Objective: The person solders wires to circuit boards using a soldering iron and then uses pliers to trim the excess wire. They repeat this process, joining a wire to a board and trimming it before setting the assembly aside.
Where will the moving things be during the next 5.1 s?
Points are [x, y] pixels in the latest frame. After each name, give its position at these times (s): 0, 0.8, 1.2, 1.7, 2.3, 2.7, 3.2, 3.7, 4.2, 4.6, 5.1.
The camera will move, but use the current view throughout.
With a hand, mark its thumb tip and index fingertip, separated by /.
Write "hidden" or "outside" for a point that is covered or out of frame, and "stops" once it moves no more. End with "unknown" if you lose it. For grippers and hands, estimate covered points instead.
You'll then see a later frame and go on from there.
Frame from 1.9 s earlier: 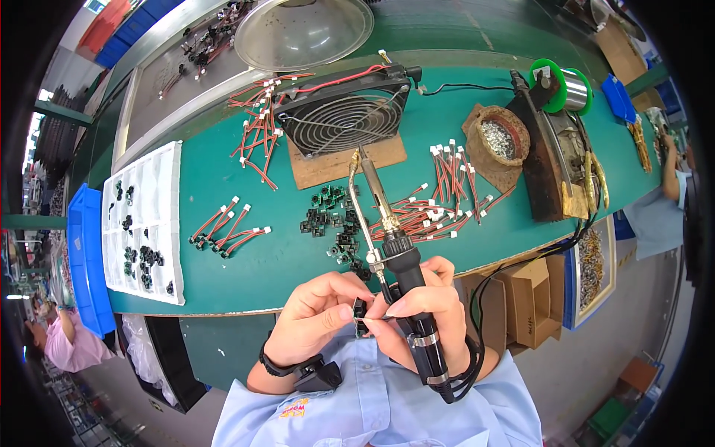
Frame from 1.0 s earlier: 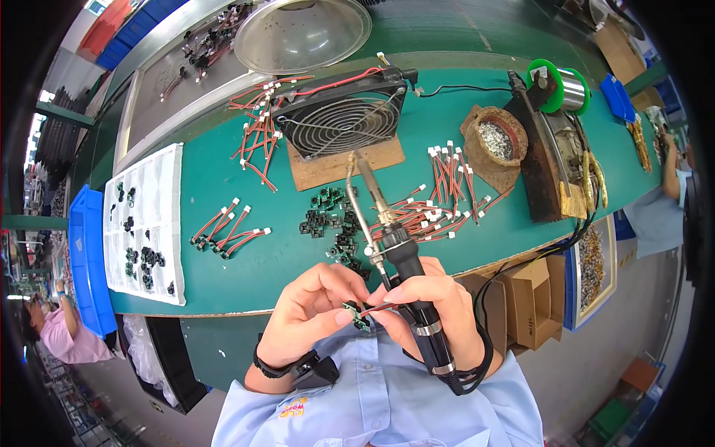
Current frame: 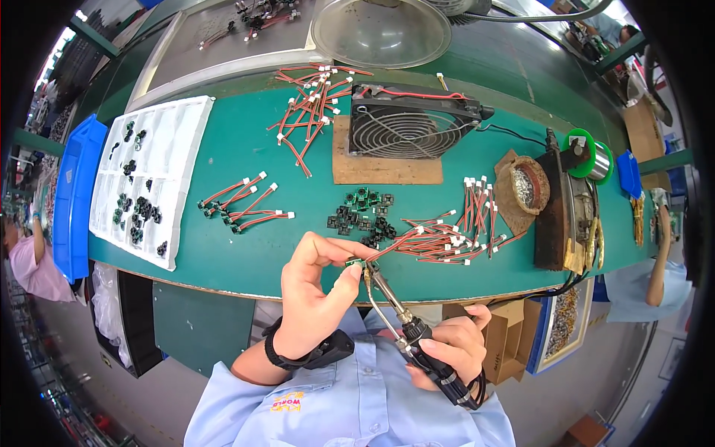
black soldering iron with solder feed tube: [416, 332] [416, 331] [415, 334] [414, 343] [423, 347] [498, 266] [440, 249] [457, 278] [430, 281] [485, 272] [465, 273]
small green circuit board: [360, 265] [360, 265] [361, 267] [359, 272] [362, 269] [305, 259] [313, 265] hidden hidden hidden [374, 290]
red and black wire with white connector: [392, 246] [393, 246] [393, 248] [393, 252] [397, 249] [341, 230] [352, 237] hidden hidden hidden [408, 292]
red and black wire with white connector: hidden hidden hidden hidden hidden hidden hidden [409, 306] [420, 305] [430, 307] [430, 317]
left hand: [358, 266]/[343, 261] [360, 268]/[346, 260] [363, 270]/[347, 264] [356, 274]/[343, 268] [357, 271]/[342, 265] [299, 254]/[288, 255] [307, 264]/[294, 260] [377, 311]/[388, 297] [384, 321]/[397, 316] [383, 314]/[392, 303] [369, 297]/[369, 272]
right hand: [405, 361]/[416, 345] [405, 362]/[419, 343] [403, 362]/[412, 348] [403, 369]/[411, 356] [409, 372]/[424, 355] [463, 286]/[479, 275] [434, 280]/[431, 266] [421, 317]/[450, 311] [415, 328]/[419, 315] [432, 316]/[476, 302] [419, 314]/[458, 304]

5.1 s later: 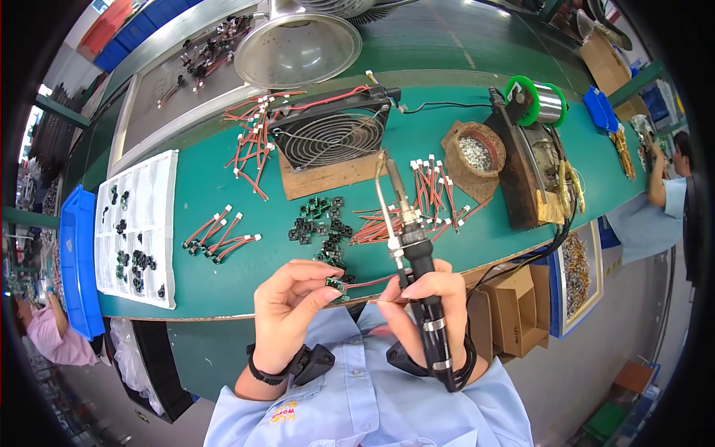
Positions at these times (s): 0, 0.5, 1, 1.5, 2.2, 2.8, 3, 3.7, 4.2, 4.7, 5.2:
black soldering iron with solder feed tube: [417, 251] [388, 250] [385, 258] [385, 258] [385, 259] [385, 260] [383, 260] [382, 260] [379, 255] [375, 264] [387, 255]
small green circuit board: [336, 287] [345, 295] [344, 295] [344, 295] [343, 294] [342, 295] [342, 294] [342, 295] [339, 298] stops
red and black wire with white connector: [391, 302] [373, 307] [371, 313] [371, 313] [371, 312] [370, 312] [369, 312] [369, 312] [372, 310] [367, 318] [376, 310]
left hand: [333, 294]/[327, 271] [330, 285]/[341, 270] [327, 287]/[341, 271] [327, 287]/[342, 272] [326, 288]/[339, 272] [326, 288]/[339, 272] [326, 287]/[337, 271] [326, 290]/[337, 273] [325, 300]/[334, 274] [325, 304]/[342, 279] [332, 305]/[338, 288]
right hand: [384, 302]/[412, 283] [361, 306]/[383, 292] [355, 313]/[380, 302] [358, 311]/[379, 299] [355, 314]/[380, 300] [354, 313]/[379, 300] [354, 313]/[379, 300] [352, 313]/[377, 300] [351, 314]/[379, 300] [351, 319]/[376, 308] [366, 317]/[380, 295]

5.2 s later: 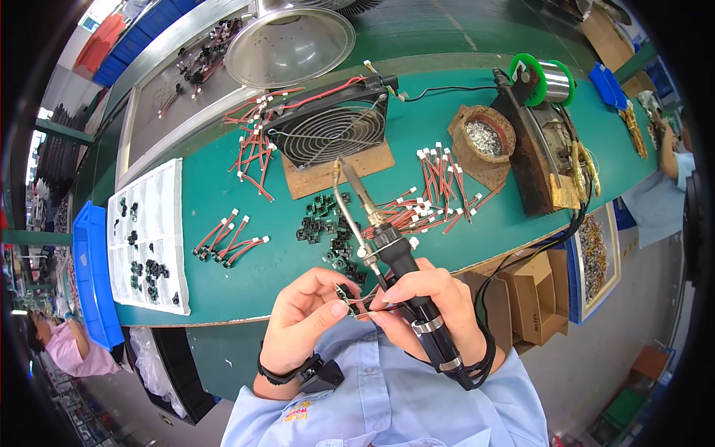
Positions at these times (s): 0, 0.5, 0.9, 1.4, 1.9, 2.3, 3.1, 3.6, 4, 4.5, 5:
black soldering iron with solder feed tube: [394, 253] [435, 242] [493, 219] [406, 319] [404, 315] [406, 315] [407, 319] [408, 323] [409, 324] [501, 227] [478, 213]
small green circuit board: [347, 301] [328, 273] [315, 259] [316, 258] [320, 259] [323, 258] [318, 261] [316, 263] [318, 263] [310, 270] [220, 265]
red and black wire with white connector: [374, 292] [347, 248] [325, 232] [317, 225] [319, 225] [323, 226] [318, 227] [319, 229] [321, 230] [332, 243] [233, 243]
red and black wire with white connector: [385, 310] [375, 268] [357, 241] [349, 232] [350, 233] [353, 234] [351, 235] [352, 237] [356, 237] [368, 260] [248, 248]
left hand: [341, 306]/[347, 288] [329, 277]/[326, 274] [307, 264]/[304, 264] [310, 261]/[300, 261] [318, 263]/[306, 261] [321, 263]/[309, 261] [317, 266]/[303, 264] [317, 267]/[302, 267] [317, 268]/[303, 268] [302, 269]/[304, 268] [217, 271]/[212, 266]
right hand: [377, 317]/[387, 296] [403, 293]/[421, 268] [477, 225]/[503, 199] [405, 348]/[411, 325] [405, 343]/[405, 324] [407, 345]/[407, 324] [406, 348]/[407, 332] [405, 354]/[412, 334] [409, 354]/[410, 338] [492, 229]/[508, 210] [463, 232]/[466, 221]

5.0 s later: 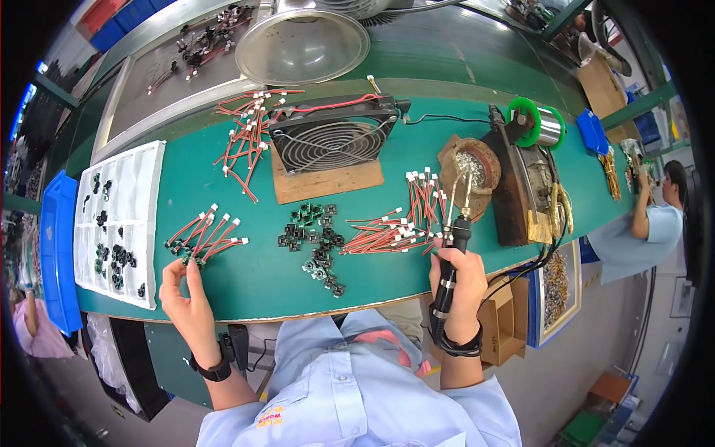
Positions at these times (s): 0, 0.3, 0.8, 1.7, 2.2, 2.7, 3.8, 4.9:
black soldering iron with solder feed tube: [458, 238] [429, 233] [433, 236] [415, 274] [381, 287] [379, 290] [384, 288] [411, 262]
small green circuit board: [314, 269] [314, 269] [315, 269] hidden hidden hidden hidden [348, 316]
red and black wire with white connector: hidden hidden [413, 257] [372, 303] [370, 320] [369, 329] [370, 332] [393, 315]
left hand: [190, 266]/[185, 260] [196, 276]/[184, 264] [307, 302]/[312, 289] [337, 308]/[337, 301] [351, 324]/[351, 319] [349, 334]/[354, 327] [352, 335]/[355, 329] [352, 314]/[352, 303]
right hand: [441, 255]/[447, 245] [421, 264]/[419, 246] [417, 263]/[417, 249] [395, 312]/[405, 296] [372, 329]/[376, 308] [370, 333]/[374, 312] [371, 335]/[378, 310] [383, 316]/[412, 288]

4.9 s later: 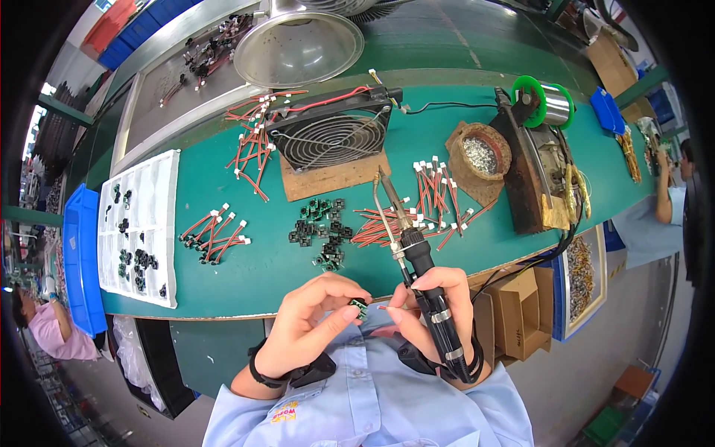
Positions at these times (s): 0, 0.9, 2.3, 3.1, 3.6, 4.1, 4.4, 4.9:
black soldering iron with solder feed tube: [417, 254] [378, 261] [380, 262] [381, 260] [381, 261] [377, 264] [380, 262] [402, 250]
small green circuit board: [357, 310] [339, 318] [343, 318] [345, 319] [346, 319] stops
red and black wire with white connector: [400, 308] [362, 324] [366, 323] [368, 323] [369, 323] [368, 324] [371, 323] [374, 314]
left hand: [357, 308]/[357, 297] [322, 307]/[350, 299] [326, 310]/[354, 299] [331, 311]/[356, 299] [332, 312]/[357, 301] [330, 317]/[348, 305] [334, 324]/[340, 312] [338, 324]/[338, 307]
right hand: [391, 310]/[417, 280] [353, 326]/[370, 302] [354, 325]/[377, 302] [360, 323]/[376, 299] [360, 325]/[376, 300] [357, 325]/[377, 303] [361, 325]/[383, 302] [368, 319]/[397, 286]

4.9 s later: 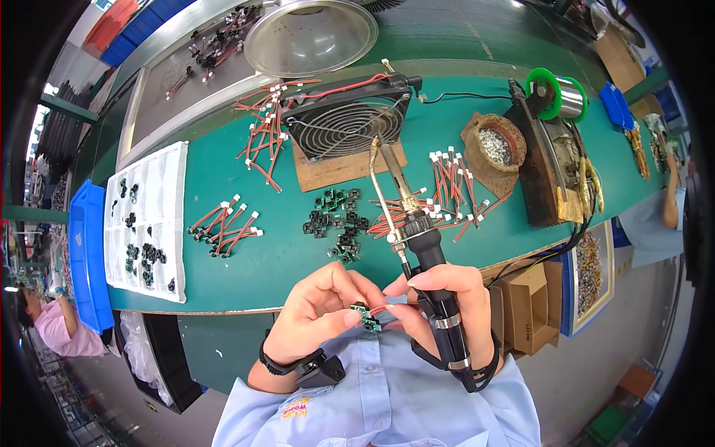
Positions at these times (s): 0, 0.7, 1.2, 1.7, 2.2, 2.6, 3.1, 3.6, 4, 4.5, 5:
black soldering iron with solder feed tube: [422, 240] [419, 322] [414, 321] [414, 324] [414, 328] [415, 329] [430, 332] [512, 260] [508, 218] [460, 219] [482, 212]
small green circuit board: [365, 317] [338, 266] [340, 268] [340, 269] [339, 270] [339, 272] [339, 276] [339, 294] [310, 288] [311, 285] [361, 307]
red and black wire with white connector: [393, 306] [370, 241] [370, 243] [370, 243] [368, 243] [370, 245] [377, 251] [388, 279] [353, 259] [349, 253] [393, 296]
red and black wire with white connector: hidden hidden hidden hidden hidden hidden hidden hidden hidden [477, 214] [456, 242]
left hand: [357, 317]/[356, 299] [337, 268]/[324, 264] [340, 270]/[330, 266] [340, 272]/[329, 267] [338, 274]/[327, 269] [338, 275]/[327, 270] [335, 276]/[323, 269] [327, 286]/[325, 280] [307, 290]/[299, 281] [305, 288]/[292, 280] [354, 315]/[356, 301]
right hand: [387, 312]/[418, 278] [413, 352]/[424, 327] [411, 350]/[416, 328] unknown

